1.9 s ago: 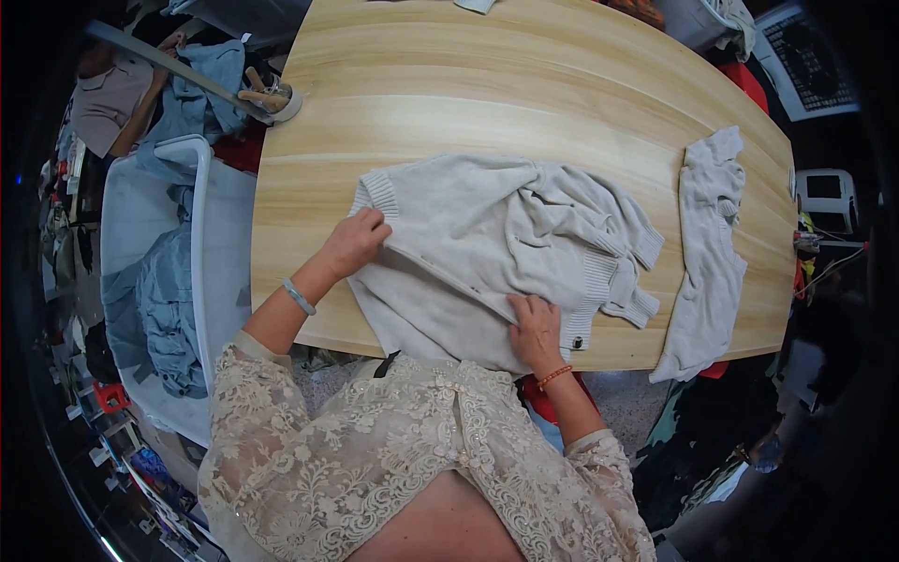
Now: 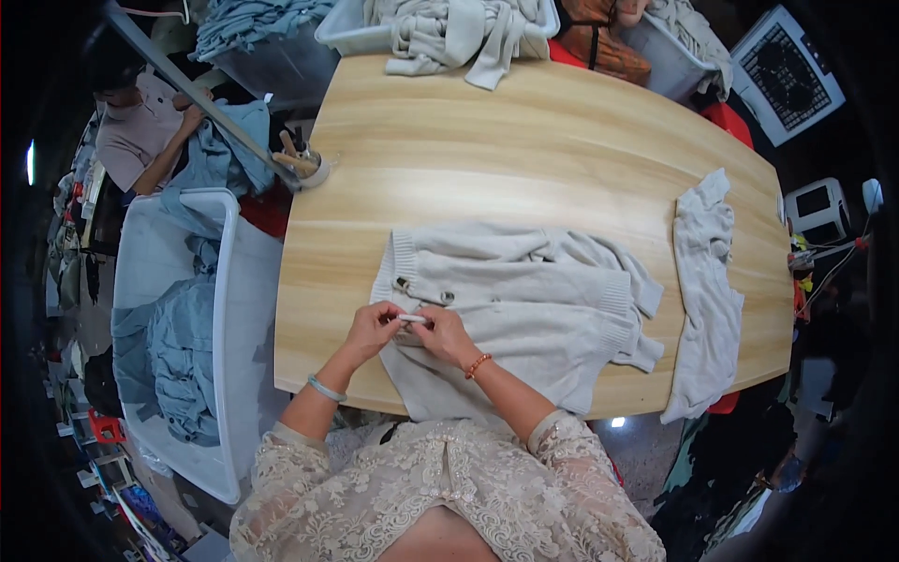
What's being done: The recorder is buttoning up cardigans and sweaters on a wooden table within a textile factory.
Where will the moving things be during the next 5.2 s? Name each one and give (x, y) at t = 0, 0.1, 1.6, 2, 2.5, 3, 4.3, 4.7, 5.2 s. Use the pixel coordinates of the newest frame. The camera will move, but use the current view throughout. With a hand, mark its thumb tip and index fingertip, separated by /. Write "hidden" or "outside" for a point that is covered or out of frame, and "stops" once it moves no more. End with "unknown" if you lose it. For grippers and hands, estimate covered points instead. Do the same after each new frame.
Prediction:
light grey buttoned cardigan: (499, 312) (498, 310) (509, 318) (495, 318) (519, 314) (525, 322) (514, 307) (510, 315) (503, 309)
left hand: (403, 322)/(404, 317) (400, 319)/(403, 315) (407, 308)/(413, 306) (399, 295)/(406, 288) (446, 304)/(444, 305) (436, 321)/(445, 315) (485, 316)/(495, 308) (497, 312)/(496, 306) (495, 327)/(491, 329)
right hand: (414, 327)/(414, 321) (414, 325)/(415, 318) (429, 322)/(424, 312) (446, 333)/(447, 330) (452, 328)/(449, 320) (446, 327)/(452, 324) (487, 349)/(492, 346) (492, 348)/(495, 341) (492, 345)/(504, 325)

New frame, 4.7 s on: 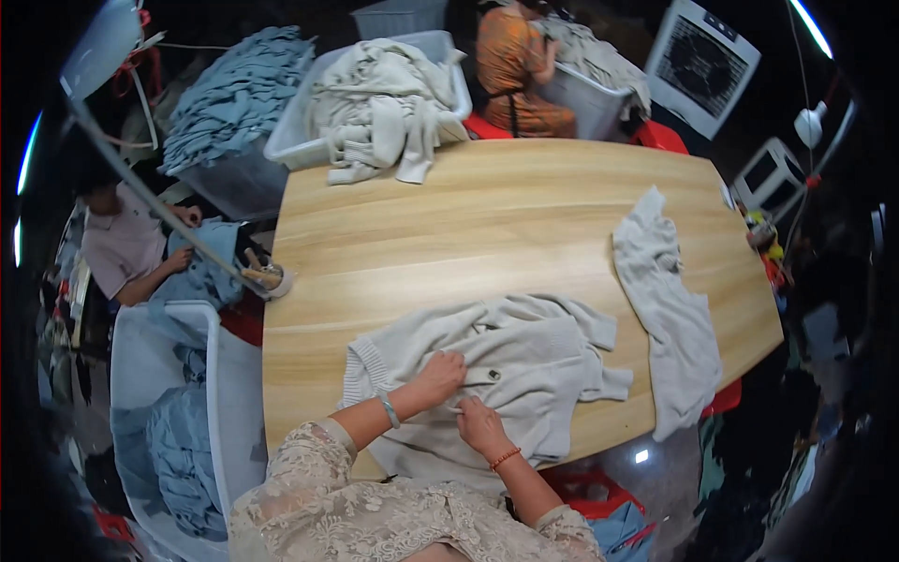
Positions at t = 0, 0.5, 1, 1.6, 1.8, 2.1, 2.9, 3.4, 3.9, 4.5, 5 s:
left hand: (458, 382)/(456, 377) (460, 396)/(457, 399) (448, 403)/(454, 400) (464, 396)/(472, 388) (488, 393)/(496, 386) (496, 397)/(492, 389) (484, 404)/(487, 399) (477, 399)/(478, 391) (518, 401)/(516, 399) (511, 413)/(517, 405) (501, 412)/(501, 405)
right hand: (459, 415)/(461, 408) (458, 411)/(465, 392) (468, 412)/(464, 405) (489, 418)/(492, 415) (489, 416)/(490, 411) (492, 414)/(494, 407) (500, 410)/(495, 398) (518, 425)/(521, 420) (520, 417)/(523, 408) (520, 419)/(520, 406) (512, 427)/(517, 420)

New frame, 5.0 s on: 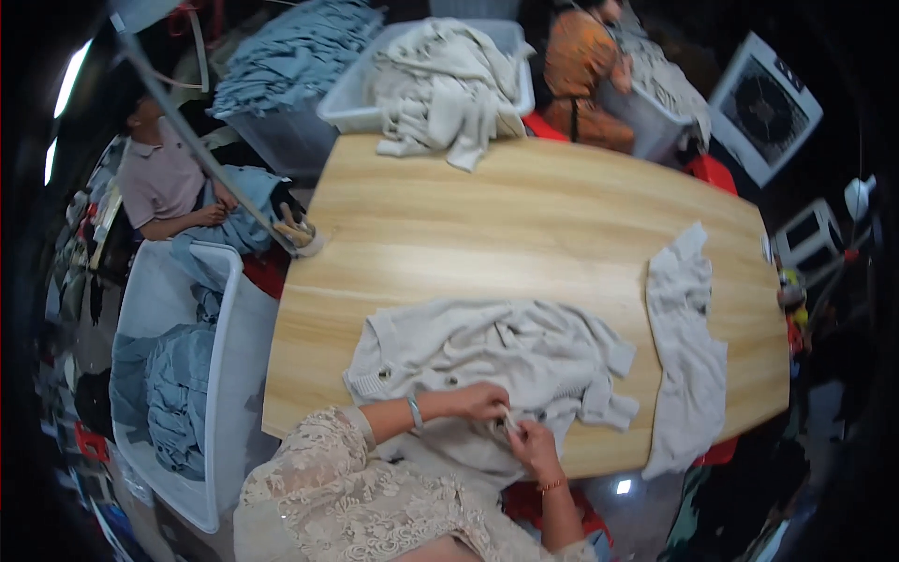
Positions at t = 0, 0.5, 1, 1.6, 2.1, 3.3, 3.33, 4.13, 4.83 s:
light grey buttoned cardigan: (478, 379) (497, 384) (492, 372) (484, 377) (478, 382) (582, 404) (576, 397) (582, 465) (524, 432)
left hand: (502, 415)/(504, 409) (523, 417)/(531, 412) (531, 416)/(530, 416) (505, 421)/(515, 416) (497, 423)/(502, 425) (442, 348)/(459, 338) (447, 343)/(468, 331) (520, 476)/(565, 410) (521, 418)/(524, 433)
right hand: (510, 432)/(516, 427) (524, 439)/(529, 432) (525, 431)/(540, 421) (518, 434)/(521, 419) (509, 438)/(507, 431) (702, 463)/(709, 445) (700, 448)/(711, 430) (597, 475)/(605, 440) (574, 410)/(573, 403)

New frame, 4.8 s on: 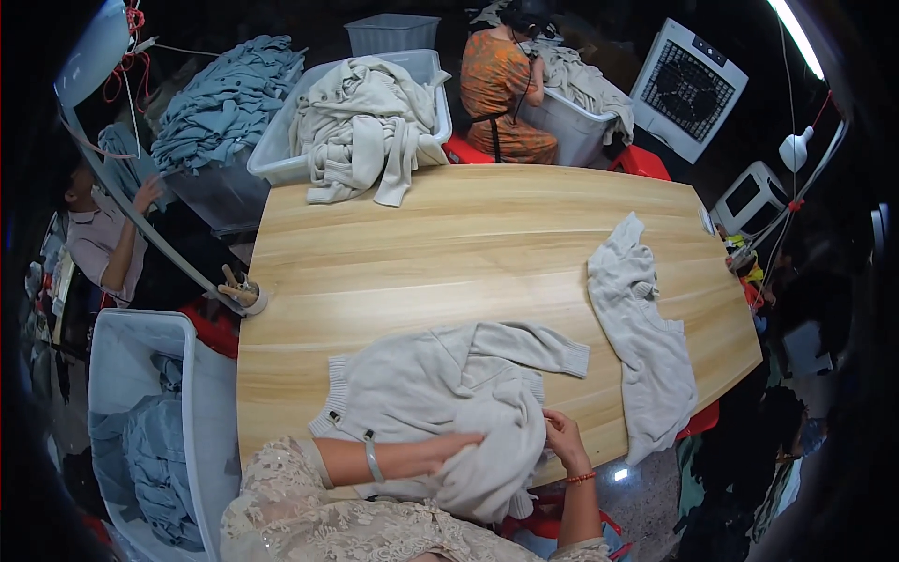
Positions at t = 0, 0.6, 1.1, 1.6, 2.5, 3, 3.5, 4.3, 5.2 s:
light grey buttoned cardigan: (492, 450) (392, 113) hidden hidden hidden hidden hidden hidden hidden
light grey buttoned cardigan: (419, 393) (419, 393) (433, 415) (427, 409) (438, 410) (443, 402) (434, 405) (433, 405) (455, 406)
left hand: (487, 438)/(495, 450) (432, 293)/(427, 264) (352, 433)/(365, 418) (341, 352)/(354, 340) (341, 417)/(338, 409) (362, 422)/(363, 417) (363, 407)/(363, 398) (358, 382)/(356, 380) (377, 428)/(384, 415)
right hand: (539, 419)/(537, 412) (528, 431)/(529, 422) (470, 483)/(465, 454) (557, 394)/(548, 378) (563, 424)/(564, 418) (372, 426)/(370, 407) (377, 422)/(378, 419) (378, 422)/(378, 414) (386, 427)/(390, 416)

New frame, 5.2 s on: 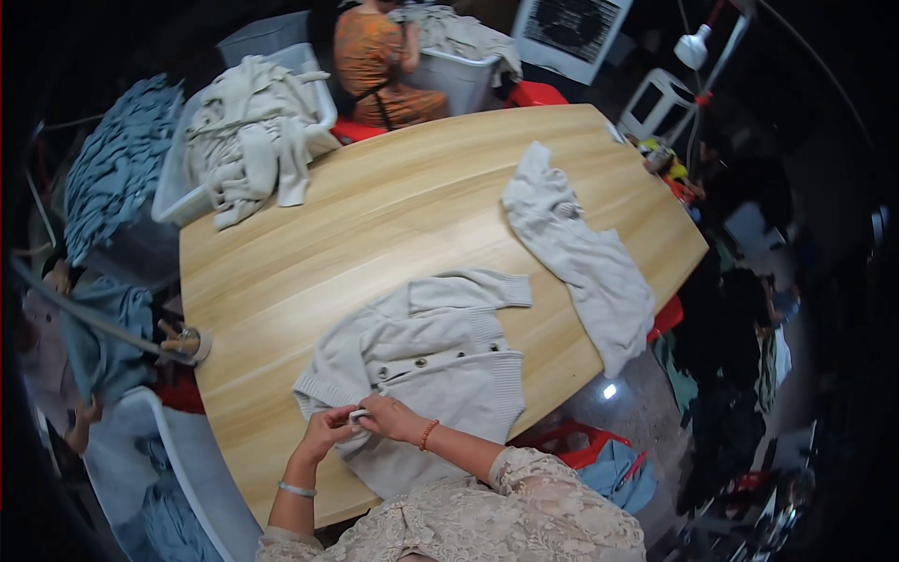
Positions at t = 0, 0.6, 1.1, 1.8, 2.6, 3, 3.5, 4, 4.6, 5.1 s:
light grey buttoned cardigan: (419, 377) (413, 380) (407, 382) (416, 378) (415, 378) (408, 385) (408, 383) (411, 380) (405, 380) (401, 391)
left hand: (354, 425)/(356, 410) (347, 414)/(348, 412) (309, 397)/(311, 387) (357, 393)/(359, 395) (351, 413)/(358, 407) (349, 412)/(343, 413) (386, 390)/(387, 384) (393, 394)/(393, 395) (392, 403)/(391, 398) (402, 395)/(399, 393)
right hand: (363, 421)/(362, 409) (371, 417)/(360, 410) (369, 414)/(369, 410) (365, 412)/(364, 399) (376, 413)/(364, 409) (384, 419)/(386, 415) (397, 408)/(399, 403) (399, 407)/(400, 391) (407, 411)/(399, 399) (417, 396)/(410, 392)

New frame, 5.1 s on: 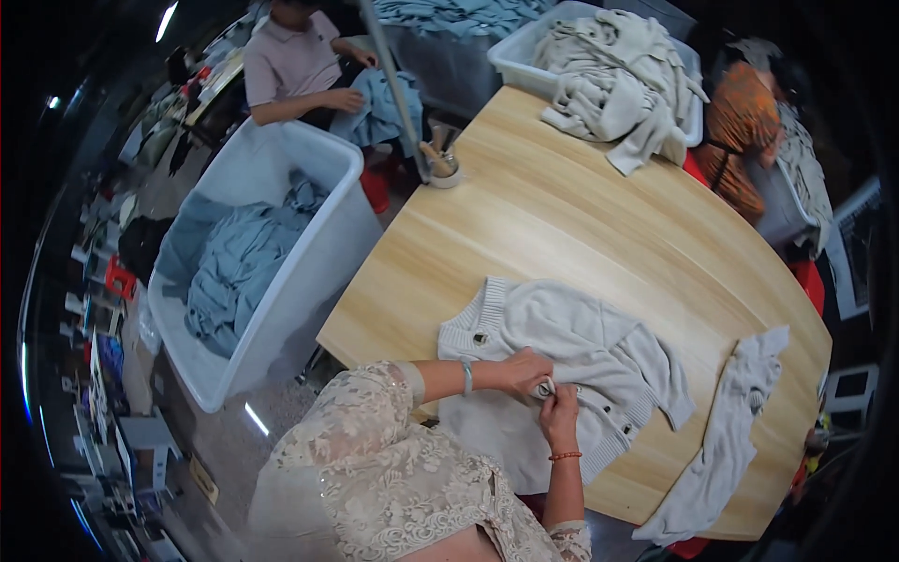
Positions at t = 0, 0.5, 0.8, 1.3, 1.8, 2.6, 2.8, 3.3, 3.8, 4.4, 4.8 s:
light grey buttoned cardigan: (548, 379) (538, 377) (547, 380) (554, 384) (568, 389) (563, 389) stops
left hand: (544, 382)/(544, 378) (536, 381)/(531, 372) (545, 393)/(553, 388) (552, 390)/(547, 392) (542, 386)/(547, 388) (558, 397)/(568, 394) (573, 410)/(585, 407) (582, 418)/(578, 416) (572, 416)/(578, 415) (574, 410)/(572, 404) (596, 433)/(604, 432)
right hand: (553, 396)/(553, 388) (555, 413)/(560, 414) (552, 416)/(556, 408) (543, 402)/(556, 394) (541, 401)/(545, 399) (554, 430)/(554, 428) (560, 431)/(563, 430) (574, 427)/(585, 426) (573, 429)/(580, 423) (577, 439)/(579, 440) (582, 449)/(587, 448)

